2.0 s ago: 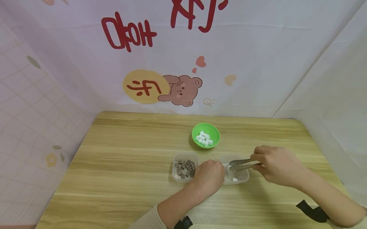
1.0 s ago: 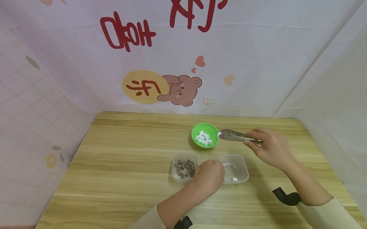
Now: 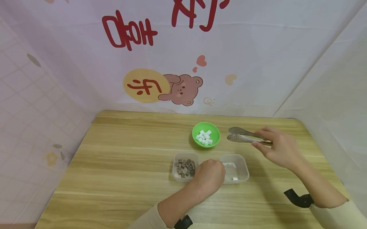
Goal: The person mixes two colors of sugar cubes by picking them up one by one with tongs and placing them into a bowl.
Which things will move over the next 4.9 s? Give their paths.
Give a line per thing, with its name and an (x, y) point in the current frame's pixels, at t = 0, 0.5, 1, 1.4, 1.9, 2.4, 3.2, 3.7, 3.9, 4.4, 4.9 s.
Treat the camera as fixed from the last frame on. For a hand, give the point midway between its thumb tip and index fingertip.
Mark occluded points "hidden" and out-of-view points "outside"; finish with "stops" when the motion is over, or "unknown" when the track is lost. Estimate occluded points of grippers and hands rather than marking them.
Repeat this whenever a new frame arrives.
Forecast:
metal tongs: (250, 137) (257, 149) (253, 162) (247, 166) (244, 167) (245, 169) (253, 162) (254, 151) (251, 145) (234, 137) (236, 136)
white sugar cube: (235, 179) (235, 179) (235, 179) hidden hidden hidden (231, 163) (233, 148) (231, 140) (215, 133) (211, 135)
left hand: (219, 176) (219, 176) (218, 176) (219, 175) (219, 176) (219, 176) (219, 174) (220, 169) (219, 167) (205, 158) (189, 150)
right hand: (255, 140) (263, 152) (259, 166) (257, 169) (258, 169) (255, 171) (255, 164) (261, 155) (257, 148) (237, 140) (238, 139)

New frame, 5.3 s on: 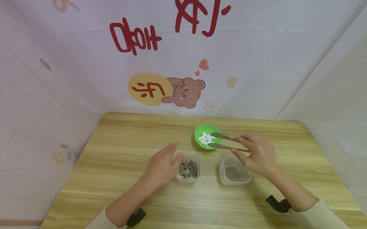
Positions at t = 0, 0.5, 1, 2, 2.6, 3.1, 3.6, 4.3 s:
metal tongs: (232, 143) (219, 150) (214, 154) (199, 158) (193, 160) (195, 161) (201, 153) (223, 130)
brown sugar cube: hidden hidden hidden hidden hidden hidden (188, 158) (205, 130)
left hand: (180, 149) (177, 158) (174, 166) stops
right hand: (235, 144) (222, 152) (216, 156) (213, 159) (207, 163) (208, 161) (211, 153) (228, 133)

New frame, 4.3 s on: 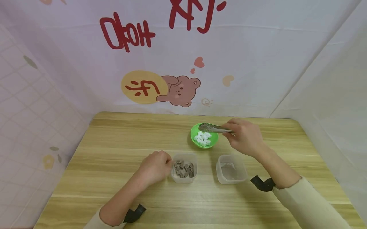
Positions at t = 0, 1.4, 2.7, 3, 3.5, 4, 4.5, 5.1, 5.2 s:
metal tongs: (220, 129) (204, 154) (192, 165) (191, 165) (200, 160) (217, 137) (223, 135) (211, 148) (208, 151)
brown sugar cube: (201, 129) (207, 145) stops
brown sugar cube: hidden hidden hidden hidden (182, 162) (197, 135) stops
right hand: (224, 132) (208, 156) (205, 169) (204, 168) (205, 163) (222, 142) (227, 139) (215, 152) (212, 154)

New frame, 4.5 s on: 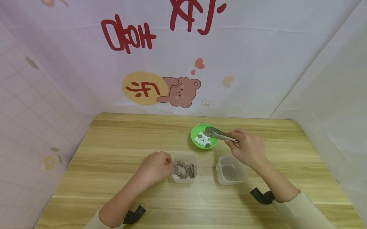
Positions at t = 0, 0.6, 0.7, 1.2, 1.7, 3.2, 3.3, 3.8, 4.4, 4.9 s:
metal tongs: (223, 135) (211, 149) (209, 152) (201, 160) (194, 164) (217, 139) (218, 138) (218, 140) (206, 153) (196, 164)
brown sugar cube: hidden hidden hidden hidden hidden (198, 135) (199, 135) (198, 139) (198, 143) (198, 143)
right hand: (227, 140) (215, 152) (213, 155) (207, 164) (205, 168) (223, 143) (224, 143) (222, 143) (210, 155) (205, 167)

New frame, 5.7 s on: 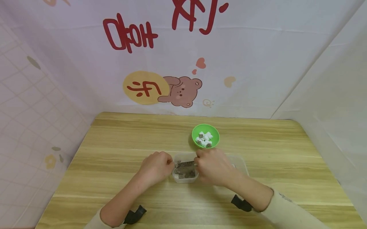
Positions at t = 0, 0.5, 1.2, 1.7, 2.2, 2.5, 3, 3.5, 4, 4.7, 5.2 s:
metal tongs: (193, 166) (200, 160) (223, 136) (225, 137) (218, 142) (213, 146) (204, 158) (195, 166) (193, 169) (205, 156) (219, 138)
brown sugar cube: hidden (183, 163) (205, 133) (205, 140) stops
brown sugar cube: hidden (181, 176) (181, 176) (181, 176) (181, 176) (181, 176) (181, 176) (181, 176) (181, 175) (187, 160) (200, 136)
right hand: (202, 169) (206, 162) (229, 140) (229, 140) (222, 145) (217, 149) (208, 160) (205, 169) (201, 171) (210, 158) (225, 142)

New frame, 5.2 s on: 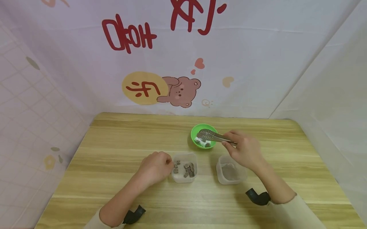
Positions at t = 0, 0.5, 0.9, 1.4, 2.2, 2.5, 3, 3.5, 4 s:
metal tongs: (218, 137) (226, 136) (225, 137) (218, 144) (201, 161) (196, 163) (192, 164) stops
brown sugar cube: (199, 135) (200, 144) stops
right hand: (224, 142) (232, 139) (230, 140) (222, 148) (204, 163) (201, 164) stops

